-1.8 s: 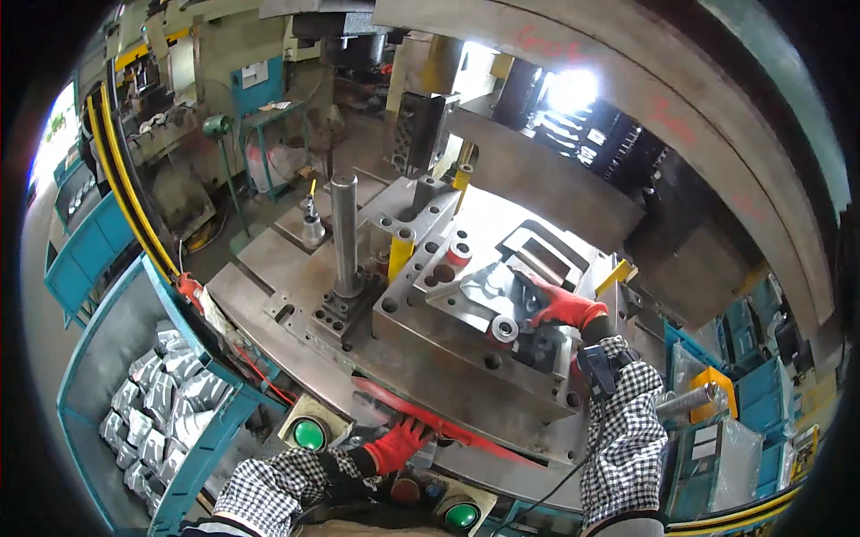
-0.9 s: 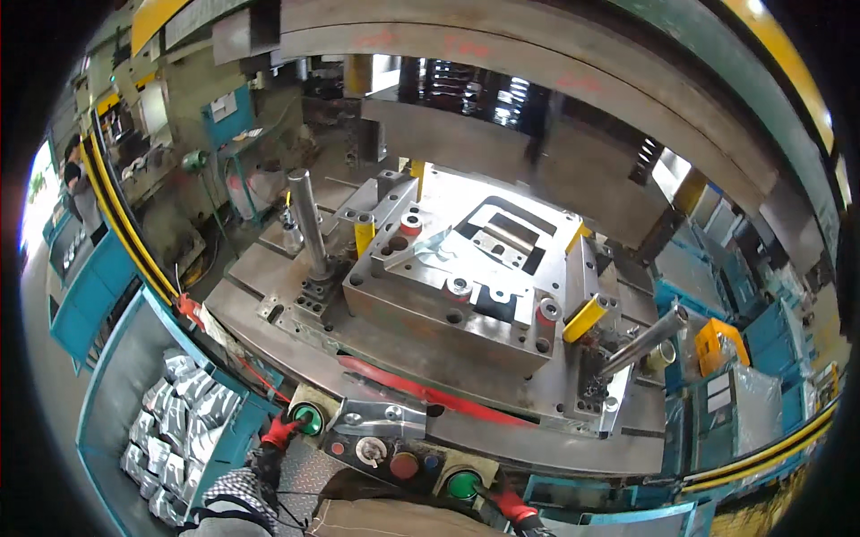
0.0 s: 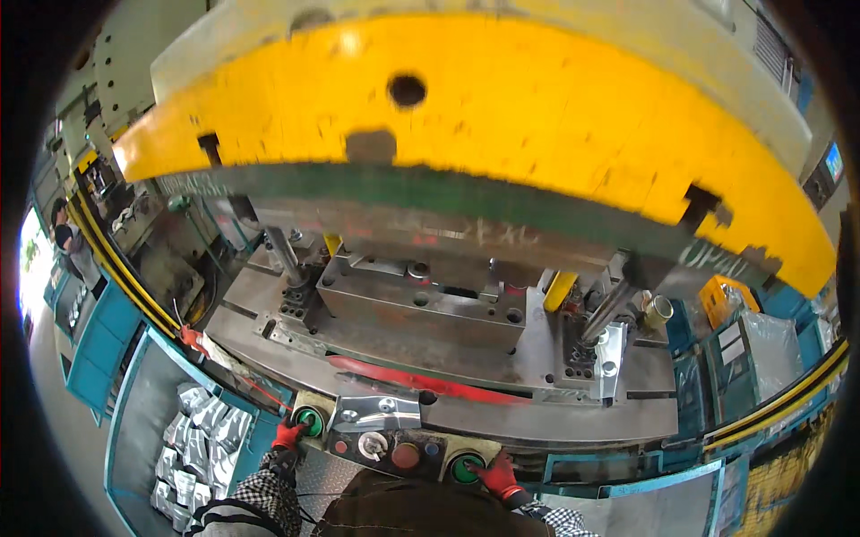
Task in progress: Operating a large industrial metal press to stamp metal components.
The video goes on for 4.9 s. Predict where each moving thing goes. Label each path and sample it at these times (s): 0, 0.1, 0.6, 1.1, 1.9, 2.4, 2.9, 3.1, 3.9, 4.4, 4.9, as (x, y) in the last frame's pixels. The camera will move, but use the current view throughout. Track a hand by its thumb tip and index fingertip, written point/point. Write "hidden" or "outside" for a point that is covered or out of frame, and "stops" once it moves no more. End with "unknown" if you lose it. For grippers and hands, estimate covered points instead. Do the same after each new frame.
stamped silver metal bracket: (401, 248) (401, 248) (401, 248) (420, 252) (368, 325) (368, 405) (378, 403) (380, 404) (382, 400) (377, 410) (377, 410)
stamped silver metal bracket: (609, 360) (609, 360) (609, 360) (609, 360) (621, 346) (613, 339) (646, 376) (521, 341) (410, 249) (401, 249) (401, 249)
left hand: (305, 419)/(300, 409) (303, 419)/(299, 410) (297, 425)/(294, 422) (435, 272)/(464, 226) (368, 389)/(385, 288) (396, 407)/(407, 385) (384, 422)/(408, 390) (386, 418)/(408, 391) (383, 433)/(409, 393) (311, 388)/(297, 353) (306, 420)/(301, 408)
right hand: (465, 465)/(493, 447) (462, 465)/(489, 442) (462, 466)/(479, 441) (486, 468)/(506, 454) (606, 372)/(633, 354) (604, 363)/(626, 343) (630, 438)/(654, 387) (537, 398)/(563, 307) (453, 262)/(446, 234) (502, 440)/(490, 410) (465, 470)/(484, 447)

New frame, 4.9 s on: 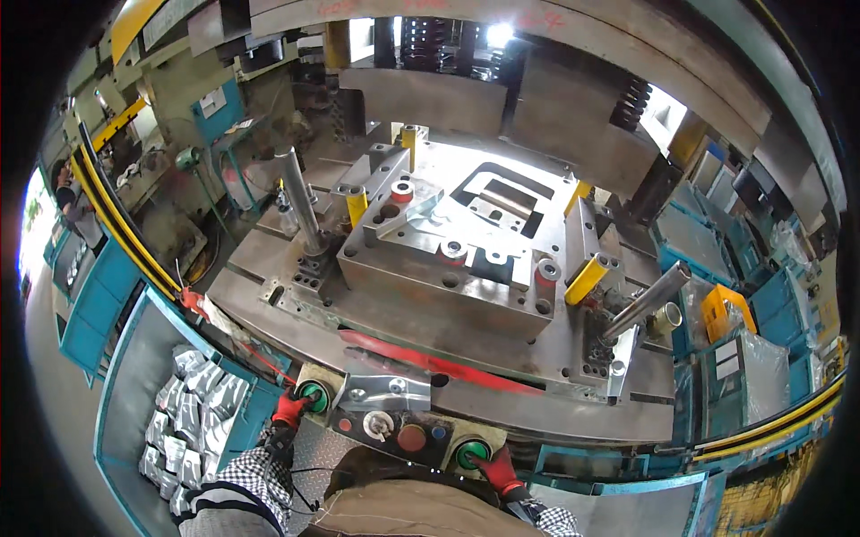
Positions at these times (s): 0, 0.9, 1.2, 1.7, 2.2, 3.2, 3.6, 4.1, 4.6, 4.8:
stamped silver metal bracket: (443, 222) (443, 222) (443, 222) (472, 238) (466, 202) (396, 388) (399, 387) (390, 381) stops
stamped silver metal bracket: (621, 362) (621, 362) (621, 362) (621, 362) (620, 353) (657, 405) (498, 242) (451, 233) (449, 221) (449, 221)
left hand: (308, 394)/(303, 381) (311, 390)/(302, 373) (296, 367)/(297, 338) (472, 257)/(499, 226) (458, 252)/(478, 164) (408, 402)/(431, 367) (401, 408)/(429, 371) (380, 387)/(390, 361) (355, 393)/(339, 359) (350, 384)/(341, 361)
right hand: (468, 457)/(488, 434) (468, 457)/(489, 434) (463, 459)/(481, 431) (536, 466)/(549, 456) (600, 369)/(628, 353) (649, 445)/(656, 418) (519, 293)/(528, 214) (486, 246)/(478, 209) (492, 265)/(491, 243) (461, 412)/(456, 389)

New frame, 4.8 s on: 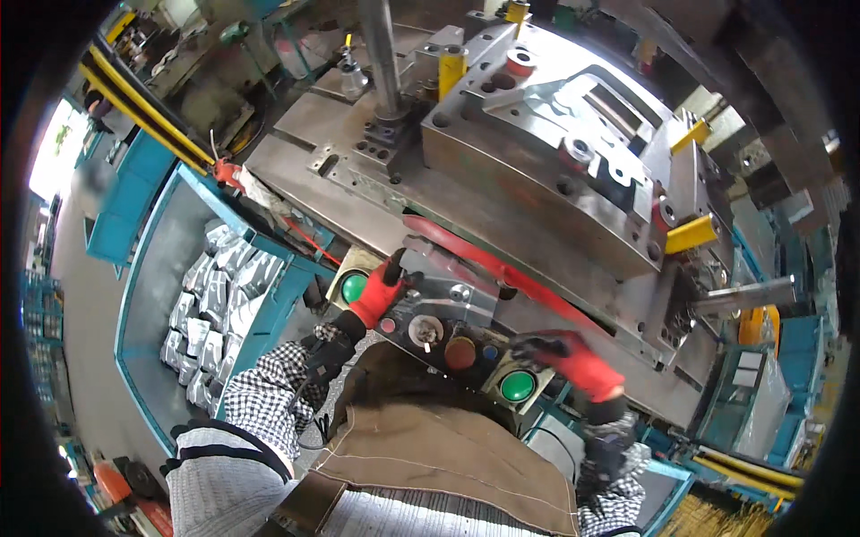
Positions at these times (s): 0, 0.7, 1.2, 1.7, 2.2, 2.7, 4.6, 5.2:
stamped silver metal bracket: (564, 113) (564, 113) (564, 113) (564, 113) (564, 113) (564, 113) (454, 272) (462, 289)
stamped silver metal bracket: hidden (682, 332) (682, 332) (682, 332) (682, 332) (682, 332) (728, 387) (625, 134)
left hand: (403, 279)/(396, 251) (411, 281)/(408, 244) (345, 292)/(340, 273) (354, 293)/(350, 270) (354, 291)/(349, 270) (360, 258)/(352, 244) (457, 321)/(501, 290) (456, 318)/(502, 283)
right hand: (533, 347)/(534, 318) (504, 328)/(520, 302) (513, 395)/(539, 375) (512, 390)/(534, 370) (510, 389)/(538, 370) (508, 392)/(535, 366) (699, 418)/(720, 392) (627, 197)/(662, 122)

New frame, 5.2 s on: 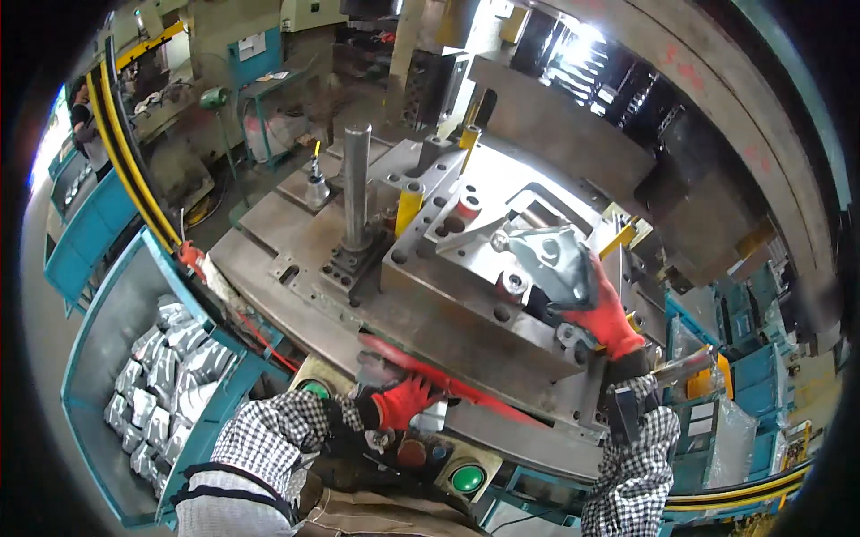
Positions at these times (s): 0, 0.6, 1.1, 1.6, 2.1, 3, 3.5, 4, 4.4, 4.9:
stamped silver metal bracket: (410, 396) (407, 401) (398, 391) (395, 396) (397, 403) stops
stamped silver metal bracket: (551, 262) (497, 259) (501, 245) stops
left hand: (405, 422)/(446, 390) (415, 424)/(443, 397) (404, 418)/(435, 387) (359, 401)/(352, 364) (361, 396)/(359, 367) (301, 390)/(299, 380) (296, 394)/(289, 379) (299, 392)/(295, 381) (303, 387)/(298, 376) (307, 368)/(293, 359)
right hand: (552, 315)/(584, 246) (527, 270)/(527, 237) (475, 435)/(475, 412) (431, 409)/(445, 390) (430, 427)/(448, 407) (468, 486)/(485, 469) (457, 478)/(475, 459) stops

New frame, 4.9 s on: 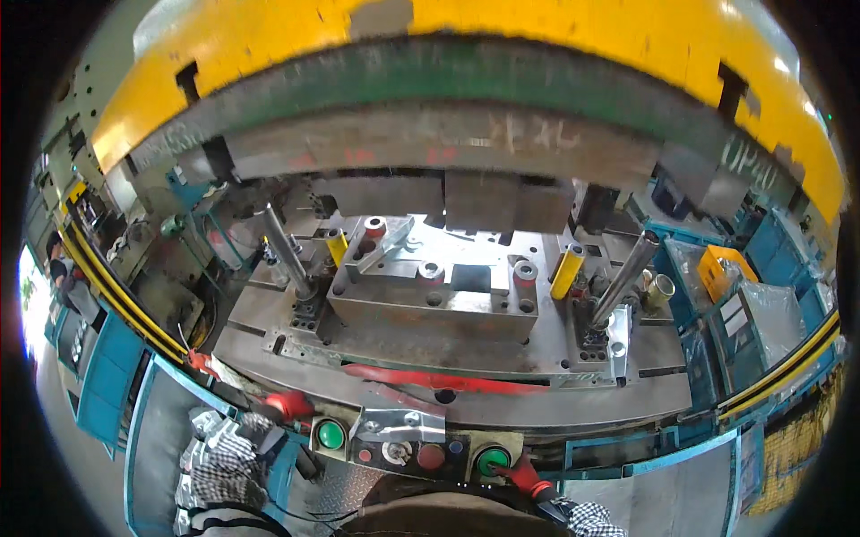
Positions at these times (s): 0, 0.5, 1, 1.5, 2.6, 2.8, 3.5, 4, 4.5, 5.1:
stamped silver metal bracket: (427, 247) (447, 251) (445, 262) (407, 422) (407, 416) (409, 417) (400, 421) stops
stamped silver metal bracket: (618, 340) (618, 340) (622, 333) (631, 323) (420, 248) stops
left hand: (316, 413)/(303, 411) (459, 272)/(486, 234) (450, 303)/(476, 214) (429, 439)/(453, 401) (406, 432)/(431, 402) (409, 432)/(431, 403) (321, 435)/(319, 426) (322, 433)/(317, 424) (322, 432)/(315, 425) (308, 434)/(303, 429)
right hand: (490, 467)/(500, 442) (557, 466)/(571, 455) (607, 355)/(636, 333) (619, 344)/(641, 324) (461, 263)/(450, 224) (456, 259)/(447, 229) (512, 470)/(526, 450) (492, 469)/(517, 449) stops

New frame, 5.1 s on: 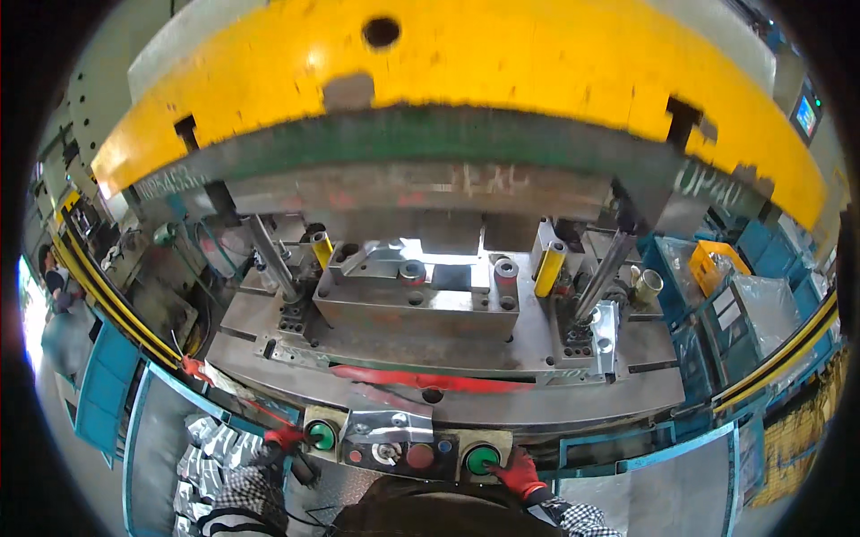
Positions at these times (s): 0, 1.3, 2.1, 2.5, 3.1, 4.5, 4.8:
stamped silver metal bracket: (407, 252) (416, 362) (398, 404) (402, 406) (412, 422) (396, 421) (396, 421)
stamped silver metal bracket: (605, 337) (621, 324) (655, 339) (462, 251) (424, 257) (411, 248) hidden
left hand: (305, 436)/(300, 432) (409, 418)/(442, 333) (415, 434)/(436, 398) (408, 428)/(428, 400) (409, 435)/(427, 401) (319, 437)/(313, 429) (320, 436)/(314, 431)
right hand: (480, 469)/(508, 451) (613, 338)/(632, 326) (654, 393)/(667, 364) (481, 293)/(485, 220) (446, 259)/(439, 230) (484, 466)/(502, 445) (482, 465)/(508, 449)

